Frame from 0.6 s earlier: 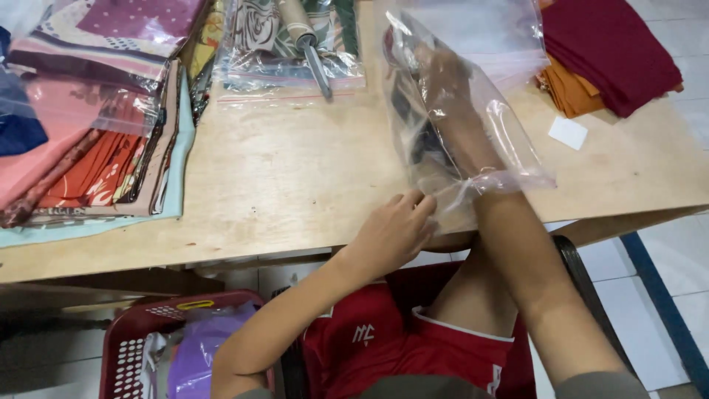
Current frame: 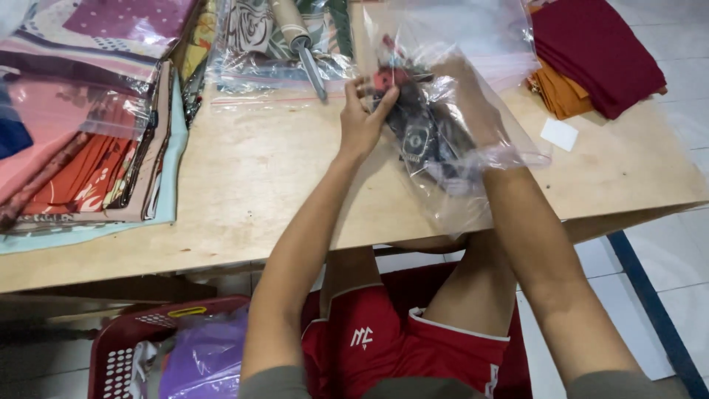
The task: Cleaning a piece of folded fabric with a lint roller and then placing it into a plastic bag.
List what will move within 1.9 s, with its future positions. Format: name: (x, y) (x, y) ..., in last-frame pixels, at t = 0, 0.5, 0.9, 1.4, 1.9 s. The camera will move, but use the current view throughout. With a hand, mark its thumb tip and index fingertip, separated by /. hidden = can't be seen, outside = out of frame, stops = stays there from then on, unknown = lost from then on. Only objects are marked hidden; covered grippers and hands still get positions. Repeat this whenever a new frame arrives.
clear plastic zip bag: (445, 124) (442, 132) (431, 150) (406, 147) (389, 146)
folded grey and dark patterned fabric: (427, 127) (421, 129) (415, 149) (401, 147) (385, 147)
left hand: (394, 91)/(371, 81) (372, 83)/(371, 71) (346, 79)/(358, 71) (319, 73)/(357, 76) (314, 76)/(315, 79)
right hand: (445, 69)/(434, 70) (405, 80)/(405, 103) (372, 138)/(381, 109) (362, 126)/(361, 112) (352, 126)/(338, 109)

